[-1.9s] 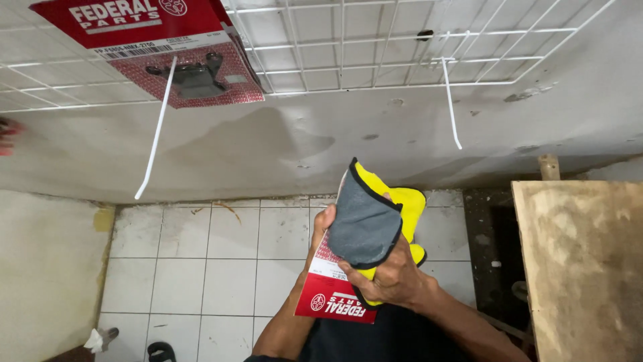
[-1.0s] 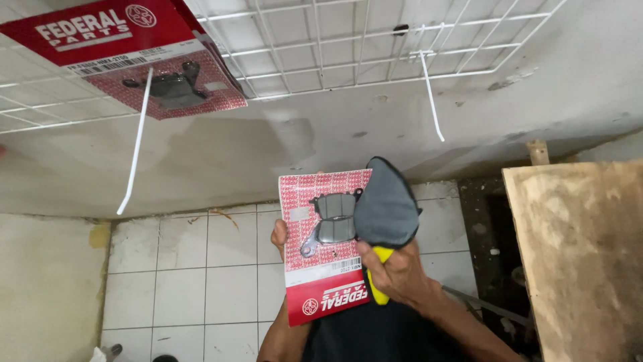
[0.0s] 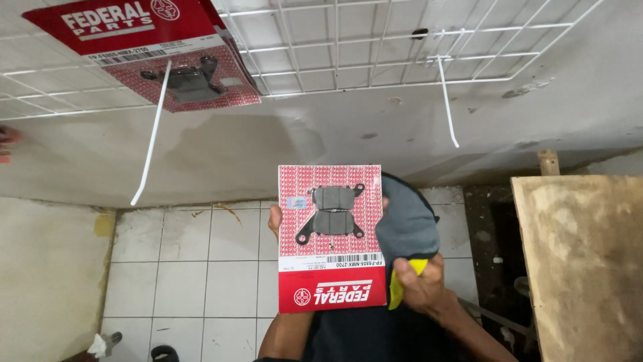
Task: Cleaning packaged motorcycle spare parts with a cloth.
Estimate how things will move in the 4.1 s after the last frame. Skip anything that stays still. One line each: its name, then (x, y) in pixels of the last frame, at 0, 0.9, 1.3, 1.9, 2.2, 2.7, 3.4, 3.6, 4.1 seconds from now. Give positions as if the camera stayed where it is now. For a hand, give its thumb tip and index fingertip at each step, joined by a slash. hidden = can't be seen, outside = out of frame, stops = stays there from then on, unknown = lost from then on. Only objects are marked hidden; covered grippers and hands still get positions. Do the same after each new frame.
red Federal Parts brake pad package: (332, 237) (374, 252) (373, 256) (372, 253) (379, 269) (371, 264) (365, 257) (360, 256) (360, 263)
yellow and gray cloth: (407, 227) (423, 226) (420, 222) (417, 223) (422, 211) (414, 223) (414, 244) (418, 239) (420, 198)
left hand: (297, 218)/(314, 221) (363, 257)/(361, 239) (355, 258)/(361, 238) (357, 261)/(361, 242) (365, 270)/(364, 258) (356, 266)/(355, 251) (354, 259)/(353, 249) (346, 256)/(348, 246) (351, 267)/(352, 258)
right hand: (401, 262)/(396, 266) (399, 232)/(410, 227) (399, 230)/(404, 235) (397, 230)/(398, 229) (407, 212)/(414, 217) (400, 221)/(402, 230) (402, 227)/(404, 227) (410, 219)/(414, 221) (427, 237)/(422, 231)

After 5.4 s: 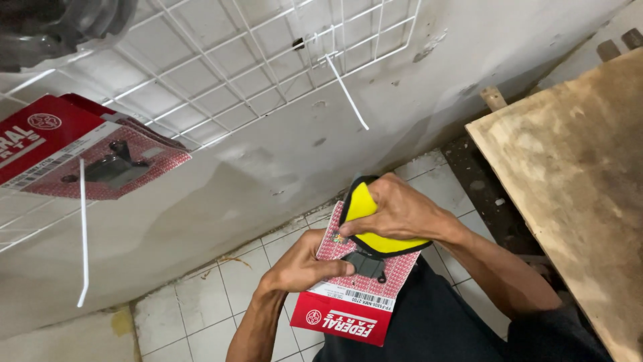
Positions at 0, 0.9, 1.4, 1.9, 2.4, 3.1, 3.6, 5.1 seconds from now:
red Federal Parts brake pad package: (355, 275) (333, 274) (341, 260) (344, 273) (326, 264) (345, 248) (367, 264) (319, 225)
yellow and gray cloth: (370, 219) (392, 228) (381, 227) (381, 214) (371, 207) (388, 210) (362, 213) (383, 262)
left hand: (346, 274)/(341, 269) (319, 271)/(322, 256) (324, 261)/(323, 249) (331, 271)/(330, 260) (313, 261)/(312, 247) (332, 251)/(332, 237) (356, 263)/(359, 254) (305, 238)/(302, 235)
right hand: (348, 225)/(360, 225) (377, 226)/(385, 230) (368, 227)/(369, 230) (367, 219)/(370, 211) (357, 206)/(360, 204) (377, 211)/(378, 211) (348, 218)/(367, 217) (372, 261)/(372, 260)

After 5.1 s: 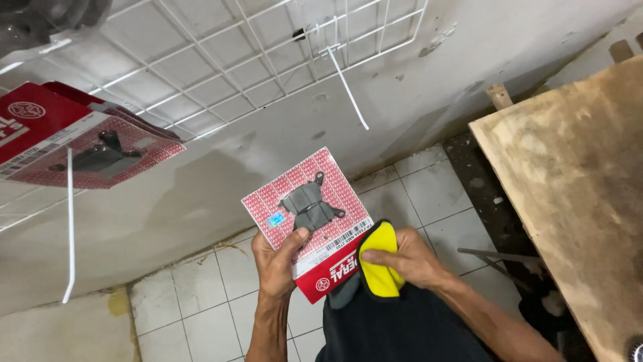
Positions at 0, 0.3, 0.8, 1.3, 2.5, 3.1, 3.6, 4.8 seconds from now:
red Federal Parts brake pad package: (315, 223) (330, 250) (357, 274) (345, 255) (355, 253) (339, 245) (336, 243) (333, 247)
yellow and gray cloth: (379, 261) (376, 231) (347, 223) (383, 223) (374, 231) (370, 216) (370, 209) (365, 214)
left hand: (301, 235)/(298, 233) (318, 256)/(315, 245) (344, 275)/(350, 262) (324, 250)/(325, 246) (304, 223)/(352, 189) (287, 218)/(329, 181) (287, 223)/(328, 187) (287, 228)/(324, 197)
right hand: (368, 260)/(368, 259) (368, 216)/(369, 214) (334, 230)/(350, 226) (375, 219)/(375, 222) (368, 264)/(366, 230) (351, 264)/(349, 253) (344, 255)/(344, 246) (346, 252)/(346, 246)

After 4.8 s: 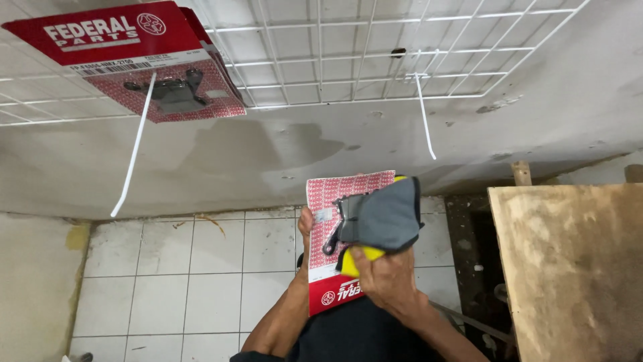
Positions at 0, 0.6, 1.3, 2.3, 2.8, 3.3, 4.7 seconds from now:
red Federal Parts brake pad package: (347, 241) (344, 253) (328, 228) (329, 218) (329, 214) (334, 230) (327, 211)
yellow and gray cloth: (384, 221) (377, 195) (360, 224) (375, 218) (359, 218) (372, 195) (386, 237)
left hand: (310, 209)/(352, 192) (316, 218)/(343, 220) (312, 203)/(334, 207) (288, 190)/(319, 184) (288, 190)/(315, 187) (292, 208)/(313, 205) (291, 220)/(306, 202)
right hand: (354, 251)/(355, 245) (348, 227)/(349, 232) (328, 271)/(332, 251) (348, 252)/(348, 237) (329, 260)/(327, 244) (336, 231)/(340, 202) (385, 228)/(380, 228)

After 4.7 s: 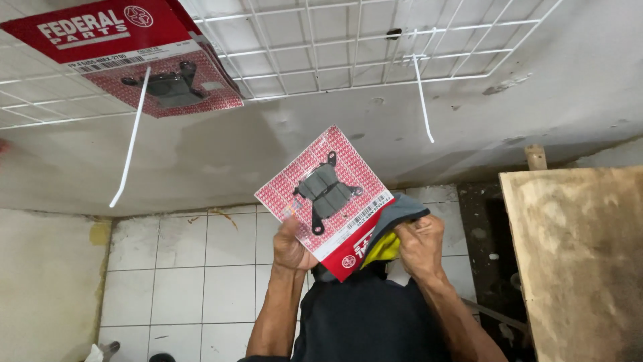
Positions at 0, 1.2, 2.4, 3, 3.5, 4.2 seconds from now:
red Federal Parts brake pad package: (330, 203) (339, 193) (297, 205) (340, 232) (353, 251) (324, 228)
yellow and gray cloth: (391, 229) (387, 229) (374, 225) (387, 237) (368, 208) (366, 205)
left hand: (294, 213)/(308, 195) (337, 202)/(314, 188) (290, 226)/(276, 192) (334, 243)/(333, 229) (341, 249)/(345, 247) (310, 230)/(308, 218)
right hand: (390, 220)/(385, 220) (396, 210)/(397, 215) (374, 219)/(375, 206) (379, 223)/(375, 214) (365, 205)/(370, 210) (359, 201)/(358, 195)

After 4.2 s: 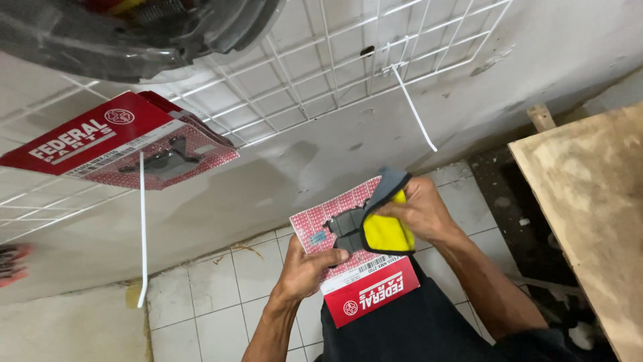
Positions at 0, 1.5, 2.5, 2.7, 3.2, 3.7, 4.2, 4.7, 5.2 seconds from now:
red Federal Parts brake pad package: (354, 249) (334, 257) (356, 292) (351, 289) (356, 289) (326, 268) (328, 258) (331, 258) (342, 270)
yellow and gray cloth: (388, 215) (364, 225) (343, 240) (328, 234) (348, 238) (363, 218) (363, 236) (365, 220) (368, 222)
left hand: (340, 255)/(335, 243) (319, 262)/(317, 238) (344, 290)/(350, 271) (338, 285)/(344, 264) (341, 286)/(344, 274) (322, 271)/(308, 262) (329, 264)/(310, 259) (331, 265)/(315, 265) (329, 272)/(324, 262)
right hand: (380, 213)/(377, 207) (354, 227)/(354, 223) (324, 239)/(339, 241) (325, 234)/(338, 238) (335, 232)/(348, 236) (349, 219)/(352, 213) (348, 234)/(354, 231) (356, 210)/(360, 224) (359, 222)/(357, 217)

